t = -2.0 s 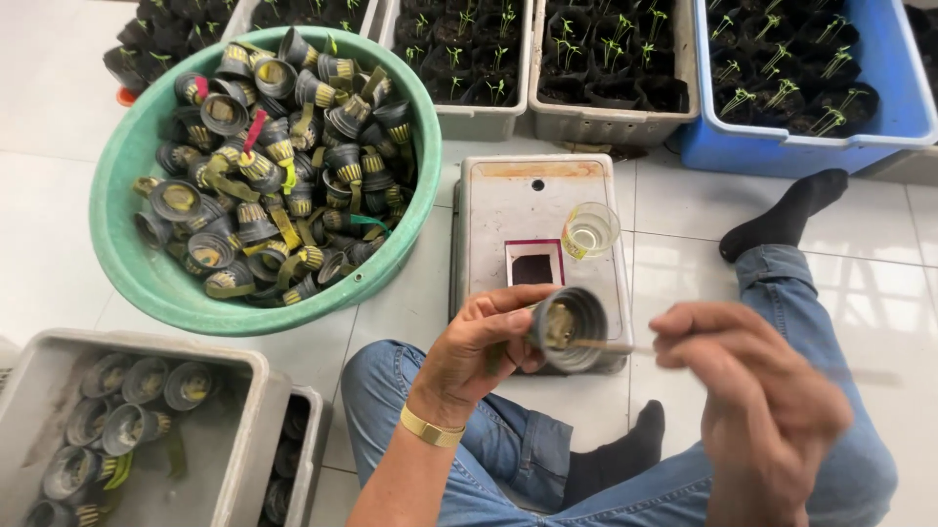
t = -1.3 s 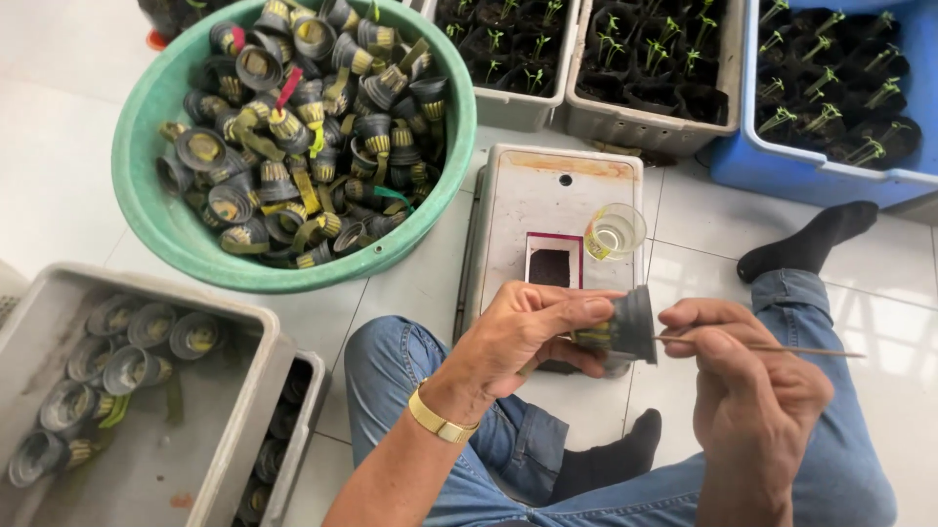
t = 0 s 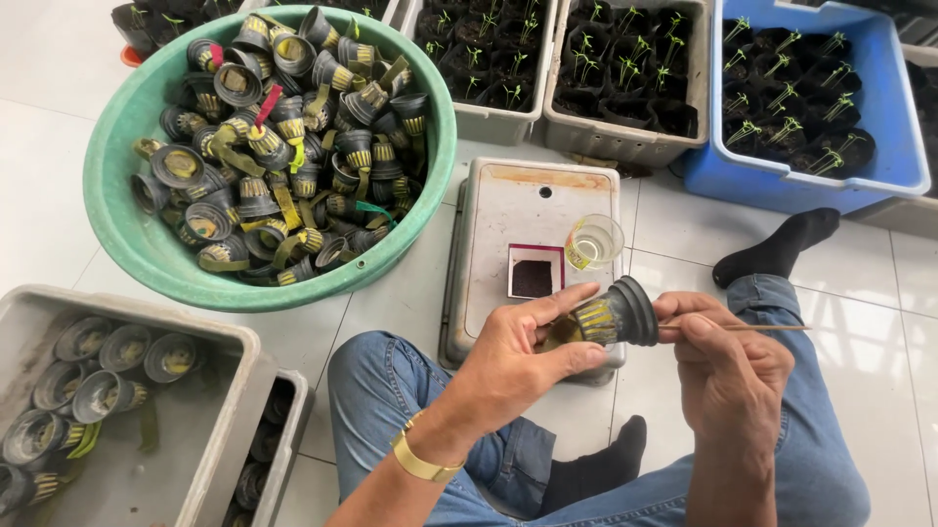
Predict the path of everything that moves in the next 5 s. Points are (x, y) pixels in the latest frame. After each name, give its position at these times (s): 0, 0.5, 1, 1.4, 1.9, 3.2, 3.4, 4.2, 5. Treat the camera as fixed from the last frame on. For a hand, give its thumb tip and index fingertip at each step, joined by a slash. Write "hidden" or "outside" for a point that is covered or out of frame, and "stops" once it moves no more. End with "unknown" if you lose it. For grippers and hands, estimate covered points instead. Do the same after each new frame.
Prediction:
dark gray net pot with yellow sponge: (617, 315) (626, 323) (624, 325) (584, 319) (575, 329) (559, 328) (565, 329) (562, 333) (556, 336)
thin wooden skewer: (725, 326) (750, 343) (734, 343) (709, 381) (691, 388) (665, 378) (670, 384) (645, 366) (651, 361)
left hand: (595, 356)/(606, 297) (611, 360)/(611, 301) (607, 359)/(607, 304) (572, 353)/(570, 300) (555, 332)/(570, 283) (533, 343)/(547, 288) (540, 346)/(553, 290) (547, 355)/(554, 298) (551, 357)/(551, 299)
right hand: (701, 324)/(677, 343) (706, 334)/(680, 340) (687, 338)/(665, 349) (663, 364)/(660, 365) (647, 359)/(656, 355) (609, 350)/(612, 338) (589, 348)/(593, 327) (571, 343)/(578, 325) (580, 349)/(582, 327)

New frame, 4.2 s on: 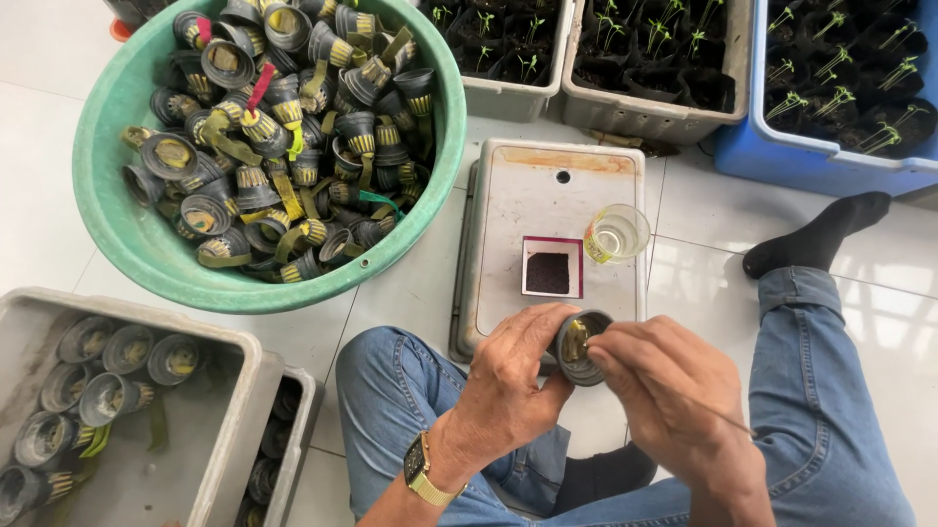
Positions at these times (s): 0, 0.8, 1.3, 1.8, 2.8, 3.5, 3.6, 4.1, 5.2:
dark gray net pot with yellow sponge: (580, 346) (574, 349) (573, 346) (571, 344) (570, 344) (576, 385) (578, 383) (529, 332) (509, 333)
thin wooden skewer: (677, 392) (683, 385) (672, 395) (679, 393) (680, 395) (655, 324) (658, 323) (696, 215) (716, 223)
left hand: (563, 367)/(573, 307) (567, 370)/(569, 309) (563, 370)/(565, 311) (566, 369)/(565, 309) (566, 367)/(564, 301) (561, 406)/(580, 348) (562, 405)/(582, 347) (525, 357)/(524, 308) (515, 360)/(512, 331)
right hand: (591, 361)/(600, 342) (601, 366)/(604, 342) (595, 369)/(596, 347) (601, 368)/(600, 345) (597, 367)/(596, 346) (605, 344)/(589, 329) (630, 338)/(617, 322) (688, 216)/(685, 212) (715, 216)/(708, 221)

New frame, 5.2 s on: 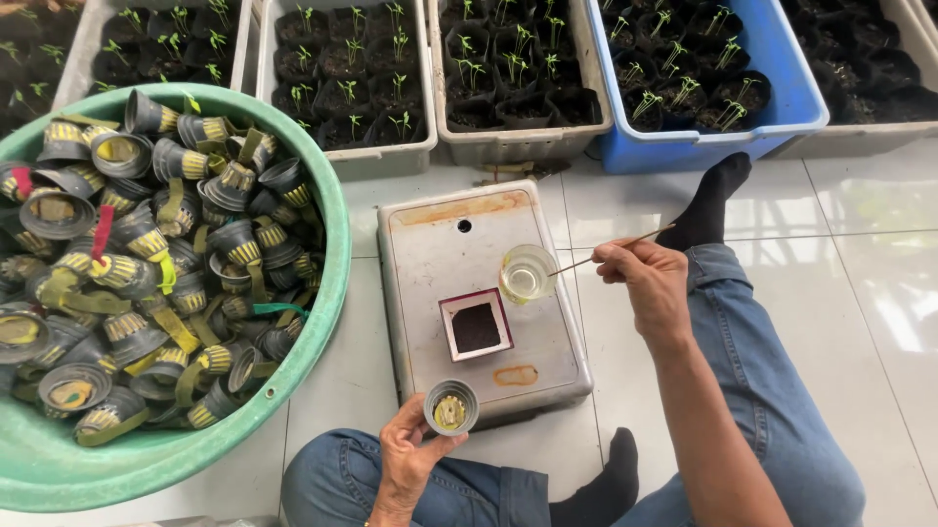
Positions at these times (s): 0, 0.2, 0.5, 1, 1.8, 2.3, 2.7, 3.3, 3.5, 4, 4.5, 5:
dark gray net pot with yellow sponge: (450, 408) (447, 408) (445, 410) (451, 428) (446, 444) (444, 438) (440, 439) (446, 429) (453, 428) (451, 426) (447, 422) (472, 427)
thin wooden skewer: (611, 250) (612, 247) (631, 268) (640, 269) (545, 328) (541, 329) (539, 330) (578, 309) (585, 302) (564, 309) (585, 310) (613, 365)
left hand: (463, 436)/(453, 405) (461, 434)/(450, 401) (454, 432)/(445, 397) (461, 446)/(450, 398) (456, 464)/(452, 411) (453, 458)/(450, 408) (452, 459)/(448, 409) (452, 453)/(448, 406) (458, 454)/(452, 408) (461, 454)/(448, 401) (456, 447)/(446, 400) (479, 464)/(455, 401)
right hand: (609, 245)/(604, 249) (611, 245)/(605, 246) (647, 262)/(634, 261) (639, 271)/(627, 265) (539, 332)/(531, 327) (533, 332)/(526, 331) (531, 333)/(524, 329) (594, 299)/(581, 301) (585, 302)/(576, 301) (561, 310)/(554, 308) (601, 303)/(590, 308) (621, 371)/(601, 373)

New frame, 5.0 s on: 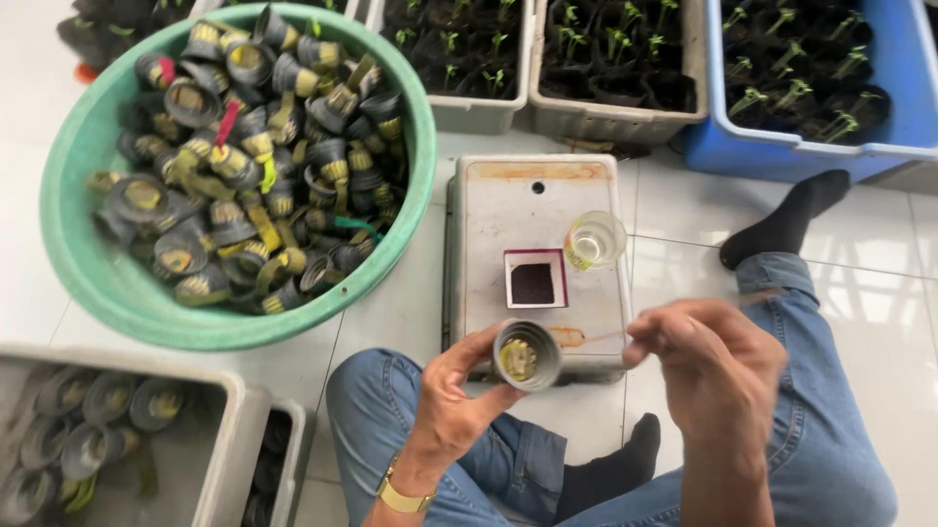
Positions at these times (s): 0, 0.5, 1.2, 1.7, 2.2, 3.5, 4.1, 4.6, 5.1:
dark gray net pot with yellow sponge: (525, 357) (543, 414) (547, 394) (549, 386) (554, 399) (548, 391) (543, 393) (547, 393) (551, 393)
thin wooden skewer: (677, 318) (717, 435) (671, 450) (672, 462) (677, 470) (671, 451) (722, 473) (697, 471) (688, 469)
left hand: (525, 391)/(514, 332) (535, 442)/(524, 372) (541, 421)/(522, 352) (527, 413)/(549, 372) (537, 420)/(545, 390) (528, 421)/(540, 381) (531, 421)/(535, 377) (530, 422)/(534, 379) (530, 420)/(541, 375)
right hand: (684, 323)/(663, 324) (680, 421)/(673, 410) (624, 434)/(628, 414) (598, 432)/(603, 410) (597, 439)/(599, 414) (594, 432)/(598, 404) (624, 423)/(647, 412) (602, 424)/(625, 413) (595, 421)/(616, 413)

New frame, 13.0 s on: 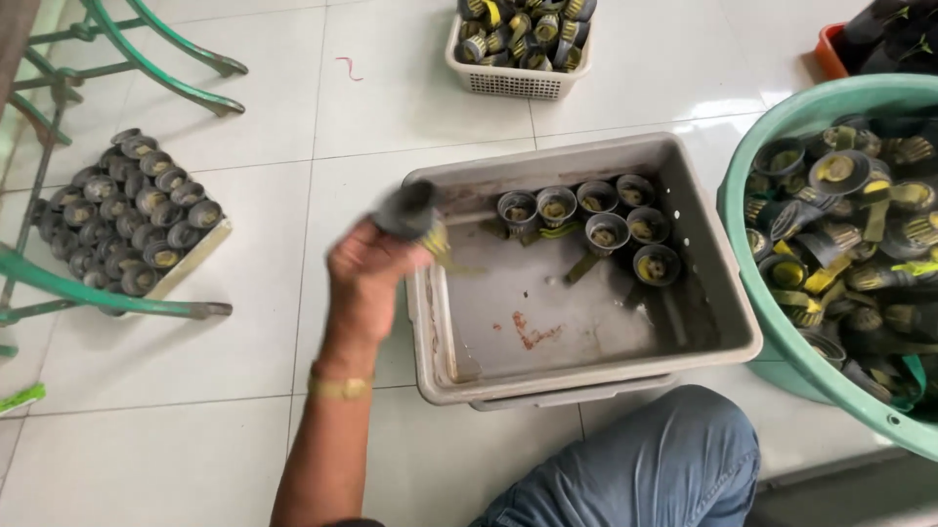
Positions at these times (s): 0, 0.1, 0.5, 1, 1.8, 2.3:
dark gray net pot with yellow sponge: (412, 217) (517, 288) (723, 512) outside outside outside
thin wooden skewer: hidden hidden (798, 493) outside outside outside
left hand: (426, 258)/(424, 222) (507, 332)/(507, 288) (654, 491)/(677, 412) (475, 262)/(430, 239) (451, 251)/(440, 242) (665, 381)/(677, 379)

